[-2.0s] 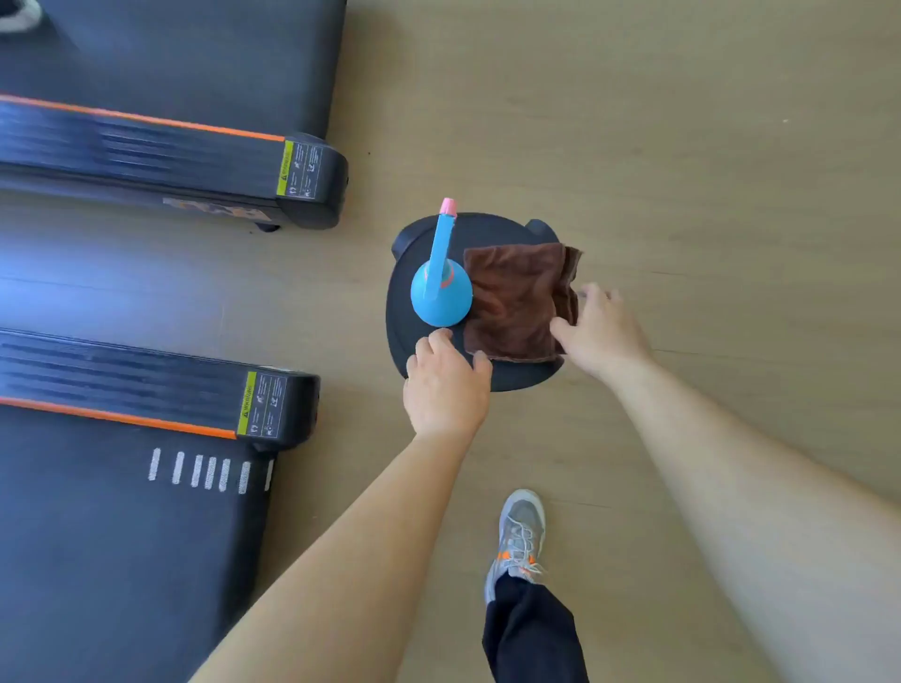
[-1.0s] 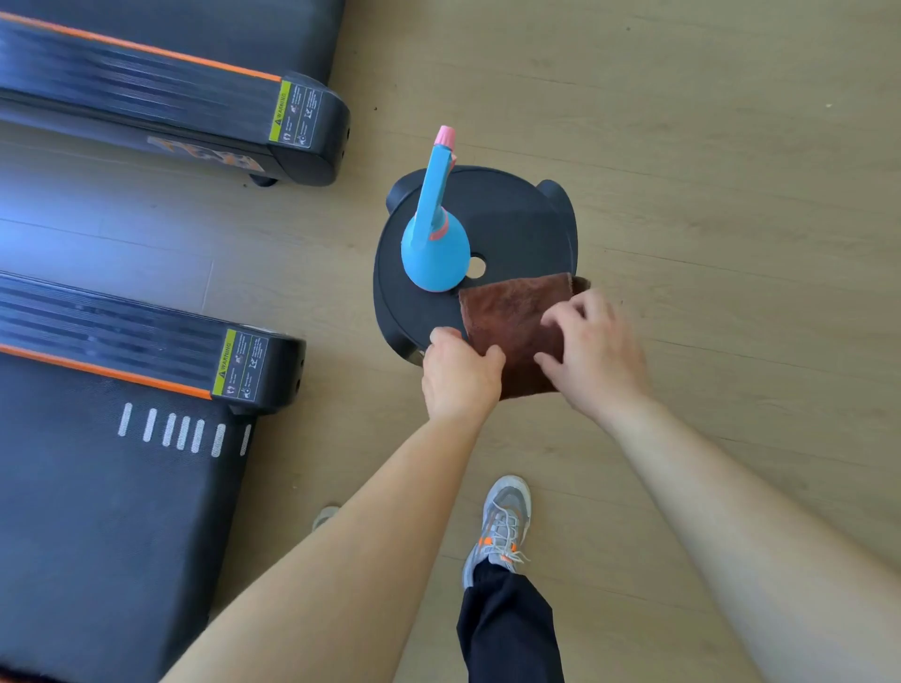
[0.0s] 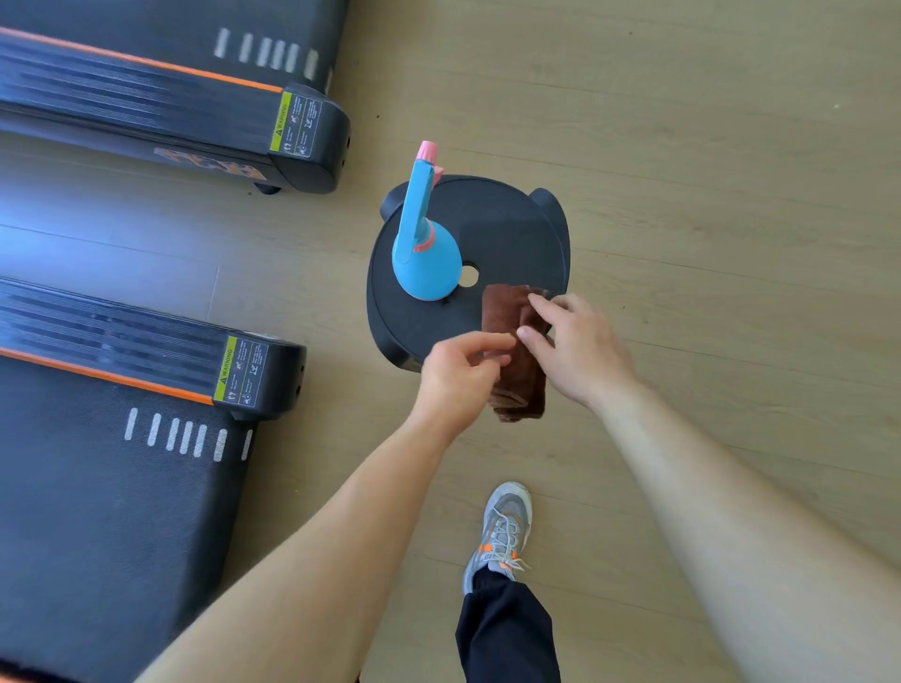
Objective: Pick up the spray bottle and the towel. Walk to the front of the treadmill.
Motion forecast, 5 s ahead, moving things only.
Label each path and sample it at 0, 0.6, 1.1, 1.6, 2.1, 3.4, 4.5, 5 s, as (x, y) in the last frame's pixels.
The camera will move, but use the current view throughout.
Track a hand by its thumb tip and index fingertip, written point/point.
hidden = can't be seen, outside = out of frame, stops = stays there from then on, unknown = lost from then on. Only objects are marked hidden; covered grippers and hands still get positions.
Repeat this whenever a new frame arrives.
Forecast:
blue spray bottle: (425, 245) (425, 245) (431, 242) (384, 288) outside hidden hidden outside
brown towel: (515, 351) (524, 349) (536, 307) (538, 315) outside hidden hidden outside
left hand: (488, 360)/(509, 335) (507, 347)/(524, 325) (473, 247)/(421, 171) (382, 251)/(373, 156) unknown
right hand: (523, 326)/(532, 294) (503, 305)/(508, 306) (509, 269)/(526, 259) (497, 316)/(516, 243) outside unknown

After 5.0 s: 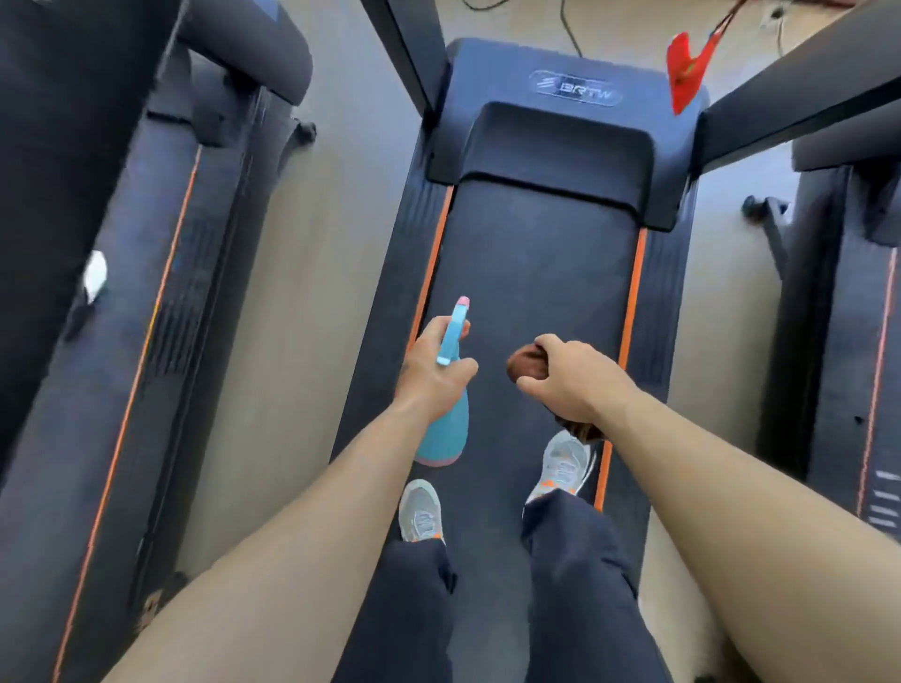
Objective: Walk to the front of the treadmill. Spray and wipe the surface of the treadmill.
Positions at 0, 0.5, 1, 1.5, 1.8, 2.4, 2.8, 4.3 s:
blue spray bottle: (446, 399) (482, 318) (475, 269) (465, 263) (458, 268) (444, 266) stops
brown towel: (549, 384) (541, 313) (527, 233) (523, 235) (524, 235) (482, 222) (480, 221) (479, 204)
left hand: (465, 360)/(467, 326) (490, 300)/(488, 287) (492, 250)/(492, 243) (474, 245)/(479, 234) (469, 248)/(470, 241) (453, 247)/(455, 223) (451, 243)/(454, 226) (451, 239)/(453, 229)
right hand: (522, 376)/(539, 351) (526, 313)/(533, 301) (518, 235)/(528, 214) (519, 244)/(526, 223) (520, 243)/(526, 223) (472, 228)/(476, 211) (468, 225)/(472, 210) (466, 206)/(469, 197)

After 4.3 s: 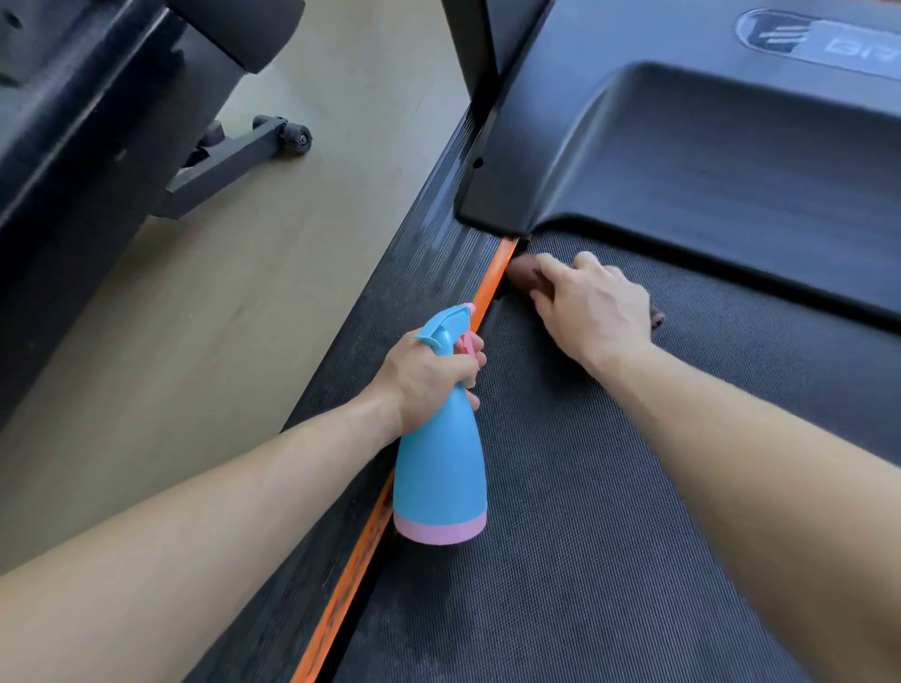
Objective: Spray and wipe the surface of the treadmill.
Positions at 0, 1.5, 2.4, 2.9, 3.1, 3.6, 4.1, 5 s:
blue spray bottle: (442, 439) (492, 430) (499, 429) (499, 434) (503, 439) (506, 432) (504, 434) (511, 445)
brown towel: (567, 292) (660, 336) (698, 441) (730, 424) (766, 369) (786, 384) (737, 353) (740, 391)
left hand: (473, 378)/(487, 347) (550, 377)/(553, 338) (554, 381)/(570, 349) (554, 380)/(564, 346) (560, 385)/(573, 353) (564, 386)/(573, 362) (564, 383)/(570, 349) (577, 397)/(588, 357)
right hand: (533, 290)/(543, 269) (603, 315)/(624, 306) (632, 420)/(649, 393) (662, 403)/(679, 377) (695, 347)/(715, 327) (715, 351)/(738, 334) (672, 326)/(700, 315) (669, 371)/(689, 344)

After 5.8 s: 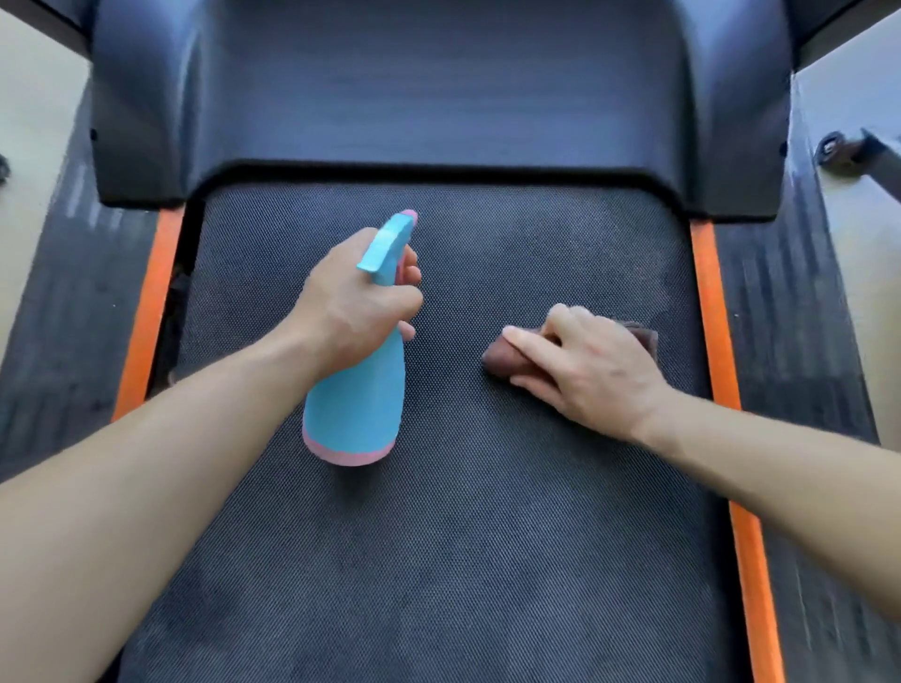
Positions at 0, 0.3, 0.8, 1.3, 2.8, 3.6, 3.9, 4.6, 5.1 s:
blue spray bottle: (362, 359) (364, 365) (347, 369) (350, 377) (429, 390) (464, 411) (459, 403) (460, 402) (489, 444)
brown towel: (566, 352) (587, 287) (559, 294) (516, 230) (614, 243) (677, 353) (690, 336) (686, 294) (656, 504)
left hand: (405, 298)/(418, 259) (416, 303)/(421, 265) (385, 298)/(385, 253) (383, 304)/(380, 259) (481, 330)/(488, 307) (548, 370)/(541, 345) (531, 358)/(538, 338) (528, 350)/(531, 332) (557, 403)/(578, 382)
right hand: (514, 370)/(514, 324) (528, 285)/(544, 246) (500, 298)/(511, 258) (455, 231)/(481, 204) (568, 243)/(586, 213) (627, 334)/(658, 324) (640, 323)/(671, 321) (643, 261)/(671, 255) (605, 477)/(631, 450)

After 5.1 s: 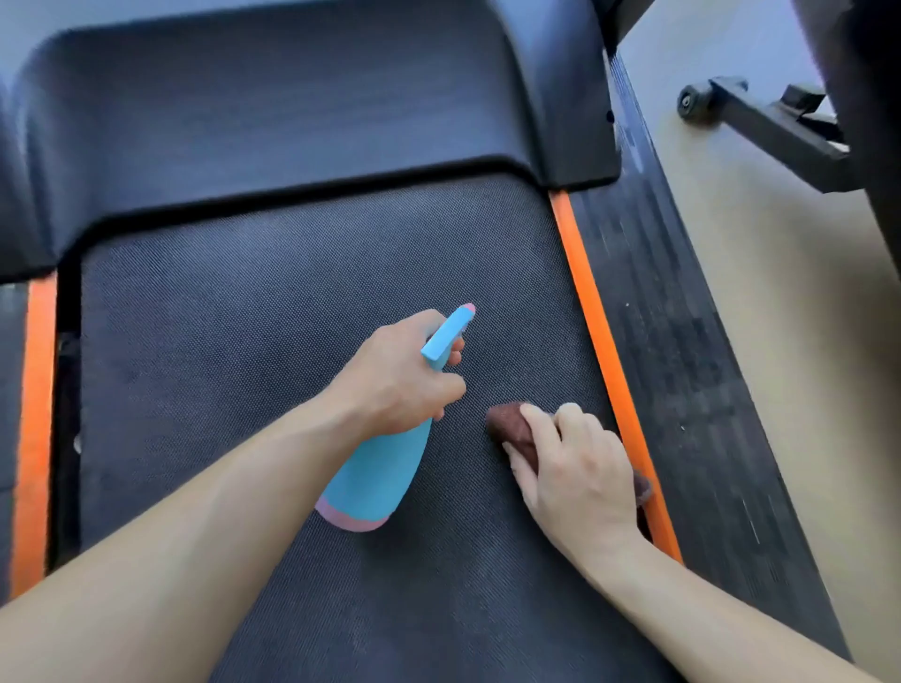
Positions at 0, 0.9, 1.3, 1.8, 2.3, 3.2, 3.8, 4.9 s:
blue spray bottle: (390, 435) (365, 393) (356, 387) (353, 377) (362, 382) (297, 429) (286, 457) (218, 511)
brown towel: (563, 453) (536, 299) (530, 236) (541, 253) (555, 285) (487, 240) (471, 258) (447, 333)
left hand: (446, 383)/(460, 360) (412, 339)/(418, 310) (401, 347)/(407, 293) (395, 346)/(405, 284) (403, 343)/(409, 297) (340, 390)/(355, 338) (336, 413)/(355, 365) (277, 453)/(292, 416)
right hand: (516, 440)/(537, 410) (495, 293)/(517, 259) (486, 226)/(507, 200) (503, 245)/(524, 229) (516, 272)/(539, 261) (439, 235)/(458, 212) (422, 255)/(443, 230) (396, 342)/(409, 310)

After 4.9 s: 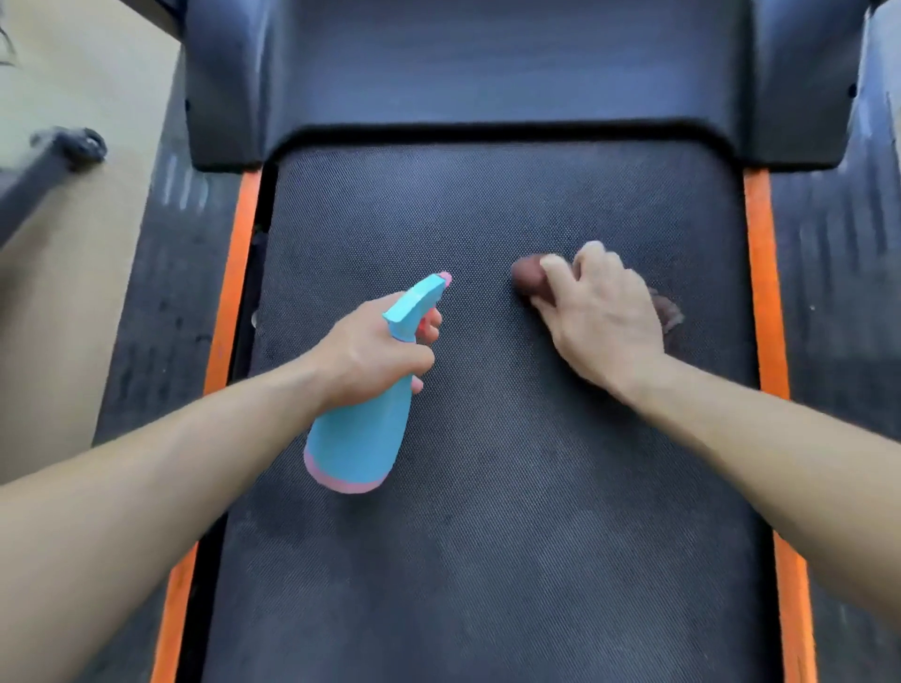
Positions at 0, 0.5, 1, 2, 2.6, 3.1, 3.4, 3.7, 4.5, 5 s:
blue spray bottle: (370, 399) (350, 407) (295, 451) (385, 464) (410, 471) (402, 484) (386, 460) (340, 471) (281, 456) (292, 482)
brown towel: (593, 294) (566, 267) (533, 340) (647, 419) (675, 375) (677, 386) (598, 533) (608, 353) (510, 477) (541, 430)
left hand: (427, 363)/(443, 334) (401, 366)/(427, 335) (364, 414)/(398, 356) (450, 459)/(497, 414) (478, 468)/(517, 428) (472, 473)/(508, 441) (453, 449)/(495, 406) (399, 461)/(438, 428) (344, 448)/(382, 393) (359, 480)/(403, 439)
right hand: (538, 293)/(558, 264) (513, 255)/(534, 234) (483, 329)/(504, 308) (607, 383)/(641, 368) (637, 343)/(674, 328) (641, 348)/(682, 333) (550, 507)/(583, 496) (566, 324)/(601, 303) (460, 471)/(482, 438) (502, 408)/(536, 385)

